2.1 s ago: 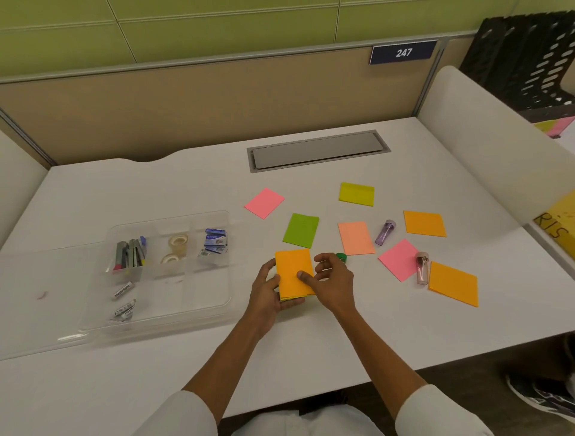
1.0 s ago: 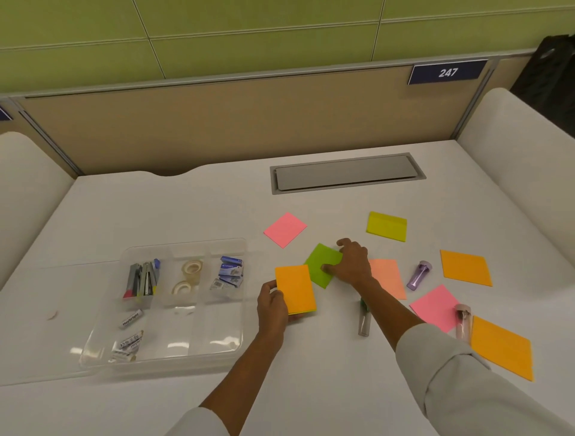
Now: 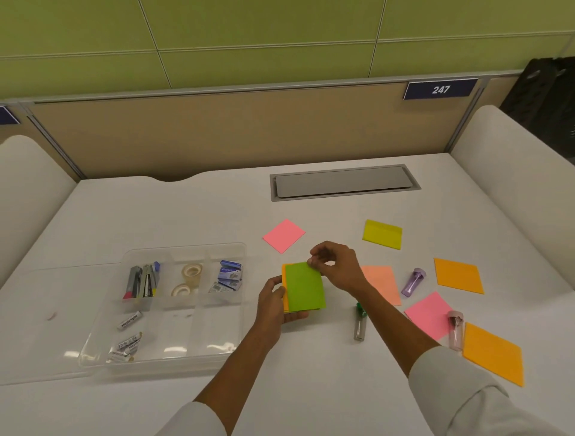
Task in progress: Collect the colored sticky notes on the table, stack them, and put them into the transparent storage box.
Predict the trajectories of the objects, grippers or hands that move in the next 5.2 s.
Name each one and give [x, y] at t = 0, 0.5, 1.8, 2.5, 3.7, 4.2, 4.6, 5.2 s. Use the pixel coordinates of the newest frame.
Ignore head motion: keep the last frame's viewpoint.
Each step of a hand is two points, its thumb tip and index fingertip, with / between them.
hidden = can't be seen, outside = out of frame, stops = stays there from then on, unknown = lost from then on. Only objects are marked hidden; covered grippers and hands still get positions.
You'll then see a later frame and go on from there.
stack of colored sticky notes: [300, 289] [297, 278] [294, 284] [316, 302] [339, 262] [336, 265] [336, 275] [340, 287]
green sticky note pad: [304, 287] [297, 274] [294, 282] [317, 310] hidden hidden hidden hidden
pink sticky note pad: [284, 236] [284, 236] [311, 238] [322, 279] [340, 261] [337, 265] [323, 276] hidden
yellow sticky note pad: [383, 234] [383, 234] [383, 234] [383, 234] [376, 231] [376, 235] [344, 267] [341, 286]
left hand: [282, 290]/[288, 280] [278, 281]/[285, 270] [275, 292]/[284, 281] [300, 297]/[305, 288] [328, 260]/[327, 256] [325, 265]/[323, 261] [322, 270]/[324, 268] [322, 283]/[325, 279]
right hand: [310, 262]/[313, 257] [306, 242]/[311, 239] [324, 227]/[320, 227] [332, 260]/[335, 259] [380, 240]/[386, 220] [385, 230]/[385, 229] [353, 262]/[359, 264] [377, 274]/[382, 286]

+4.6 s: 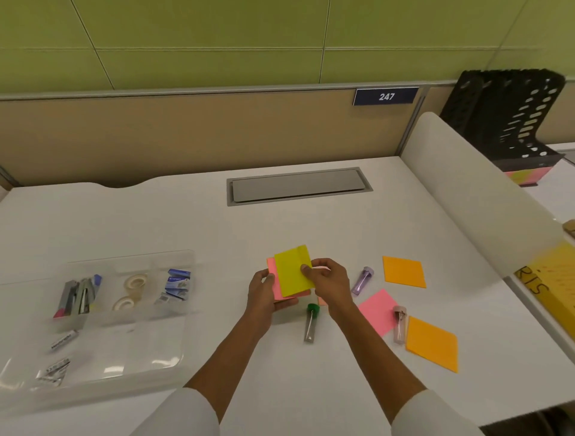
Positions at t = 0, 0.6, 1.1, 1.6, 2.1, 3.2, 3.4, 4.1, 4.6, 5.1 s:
stack of colored sticky notes: [287, 279] [290, 291] [284, 297] [282, 299] [291, 296] [328, 298] [332, 300] [313, 293] [315, 295] [302, 296]
yellow sticky note pad: [294, 271] [290, 290] [284, 296] [282, 298] [277, 293] hidden hidden hidden hidden hidden
peach sticky note pad: [322, 300] [322, 300] [328, 283] [322, 274] [300, 293] [329, 297] [333, 299] [314, 292] [316, 294] [303, 294]
pink sticky note pad: [379, 311] [379, 311] [379, 311] [379, 311] [379, 311] [376, 317] [372, 312] [362, 328] [358, 331] [354, 282]
left hand: [273, 275]/[276, 272] [272, 288]/[276, 284] [265, 294]/[269, 290] [263, 296]/[267, 292] [276, 293]/[282, 288] [308, 296]/[314, 292] [311, 297]/[316, 293] [294, 291]/[298, 288] [295, 294]/[299, 291] [283, 295]/[289, 291]
right hand: [303, 265]/[309, 267] [325, 276]/[331, 288] [329, 295]/[346, 284] [339, 276]/[343, 279] [319, 295]/[328, 297] [368, 304]/[385, 294] [360, 325]/[385, 302] [358, 297]/[357, 289] [352, 318]/[349, 294] [359, 258]/[355, 253]

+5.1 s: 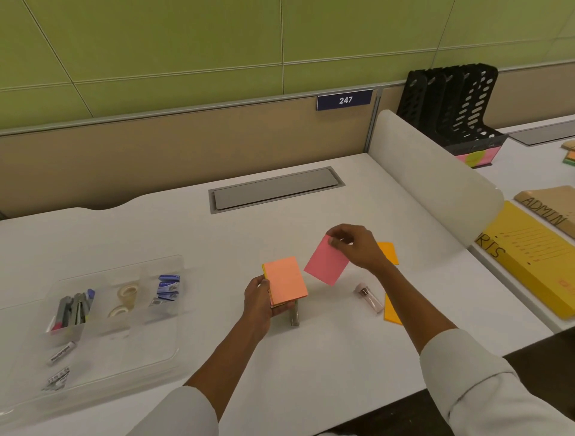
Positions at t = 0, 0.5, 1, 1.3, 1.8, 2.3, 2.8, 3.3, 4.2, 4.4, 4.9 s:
stack of colored sticky notes: [285, 281] [299, 287] [322, 286] [338, 291] [336, 287] [329, 279] [325, 275] [314, 267] [306, 281] [304, 282] [293, 283]
pink sticky note pad: [327, 260] [303, 281] [325, 284] [340, 289] [339, 285] [317, 275] hidden hidden hidden hidden hidden
orange sticky note pad: [391, 310] [391, 310] [391, 310] [401, 308] [415, 308] [340, 274] [329, 270] [319, 261] [302, 282] hidden hidden
orange sticky note pad: [388, 252] [388, 252] [388, 252] [388, 252] [388, 252] [388, 252] [388, 252] [377, 250] [321, 277] [308, 281] [295, 282]
left hand: [267, 282]/[273, 279] [280, 284]/[289, 282] [303, 287]/[312, 284] [317, 291]/[324, 287] [316, 286]/[322, 284] [311, 275]/[316, 273] [306, 271]/[311, 269] [296, 265]/[302, 262] [291, 279]/[294, 277] [285, 286]/[288, 284] [283, 280]/[288, 286]
right hand: [330, 239]/[327, 236] [294, 258]/[295, 252] [384, 279]/[388, 269] [399, 330]/[400, 288] [407, 286]/[411, 288] [353, 264]/[355, 265] [371, 253]/[382, 252] [381, 257]/[401, 248] [313, 258]/[311, 250] [302, 289]/[296, 253] [299, 315]/[286, 258]

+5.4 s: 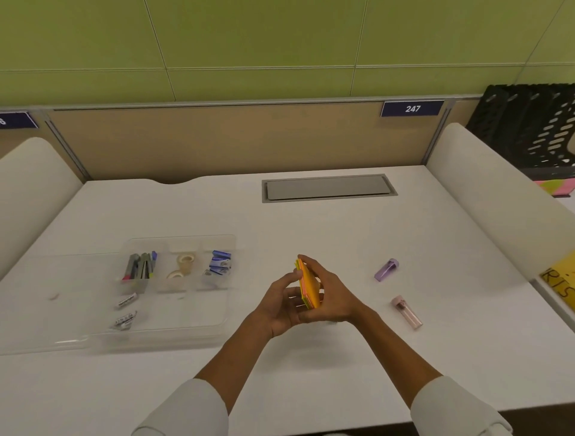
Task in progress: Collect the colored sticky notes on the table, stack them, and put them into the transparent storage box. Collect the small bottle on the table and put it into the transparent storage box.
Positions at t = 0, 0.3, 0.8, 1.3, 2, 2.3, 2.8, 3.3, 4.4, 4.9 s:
stack of colored sticky notes: [307, 283] [279, 285] [173, 292] [162, 298] [171, 308] stops
orange sticky note pad: [310, 284] [279, 285] [171, 292] [160, 298] [171, 308] stops
small green-capped bottle: [331, 307] [331, 307] [331, 307] [331, 307] [331, 307] [331, 307] [331, 307] [331, 305] [442, 308] [420, 299]
small pink bottle: [406, 312] [406, 312] [406, 312] [406, 312] [406, 312] [406, 312] [406, 312] [406, 312] [406, 317] [403, 289]
left hand: [307, 276]/[316, 290] [271, 272]/[284, 284] [139, 313]/[126, 277] [136, 335]/[123, 285] [146, 333]/[137, 283] [182, 332]/[173, 279] [291, 338]/[284, 281] [337, 329]/[332, 283] [428, 331]/[404, 289] [415, 305]/[408, 264]
right hand: [292, 316]/[296, 257] [258, 316]/[267, 254] [160, 326]/[159, 264] [149, 330]/[146, 269] [160, 316]/[180, 267] [187, 298]/[207, 265] [286, 316]/[295, 290] [349, 325]/[351, 302] [464, 292]/[429, 289] [424, 282]/[399, 280]

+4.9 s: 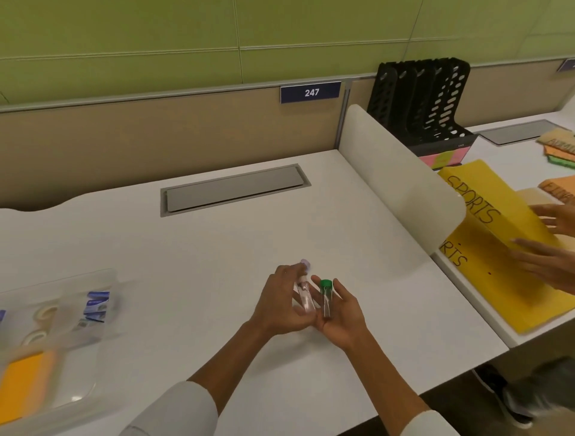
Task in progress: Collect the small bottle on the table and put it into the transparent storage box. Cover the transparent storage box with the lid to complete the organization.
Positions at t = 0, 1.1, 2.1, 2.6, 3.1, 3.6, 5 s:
small green-capped bottle: [326, 298] [323, 296] [259, 307] [89, 354] [49, 363] [52, 399] [52, 399]
small pink bottle: [305, 295] [310, 297] hidden hidden hidden [88, 362] [88, 362]
small purple bottle: [305, 265] [277, 282] [242, 308] [79, 361] [73, 367] [67, 374] [67, 374]
left hand: [317, 311]/[307, 267] [275, 282]/[279, 274] [221, 337]/[191, 285] outside/[22, 346] [23, 435]/outside [25, 435]/outside outside
right hand: [327, 281]/[306, 282] [327, 278]/[306, 279] [237, 304]/[233, 296] [52, 367]/[74, 337] [39, 374]/[62, 334] [83, 352]/[112, 326] outside

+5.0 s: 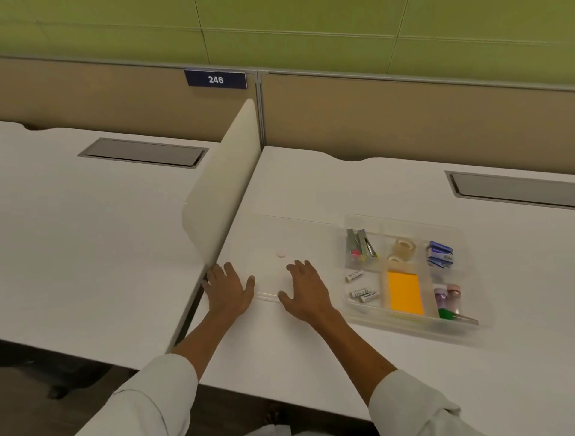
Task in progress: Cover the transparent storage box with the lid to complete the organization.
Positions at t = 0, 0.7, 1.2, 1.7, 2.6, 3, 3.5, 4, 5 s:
transparent box lid: [281, 256] [277, 258] [300, 182] [365, 220] [403, 263] [402, 264] [401, 264] [402, 263] [406, 261]
left hand: [251, 278]/[226, 267] [233, 254]/[213, 251] [241, 215]/[243, 223] [300, 226]/[298, 220] [338, 248]/[347, 254] [348, 243]/[341, 238] [387, 235]/[361, 211] [387, 240]/[360, 211] [403, 290]/[366, 239]
right hand: [280, 292]/[290, 265] [275, 297]/[277, 264] [304, 243]/[307, 216] [430, 249]/[441, 240] [470, 282]/[478, 276] [466, 270]/[485, 260] [427, 240]/[440, 223] [431, 240]/[442, 223] [436, 283]/[451, 256]

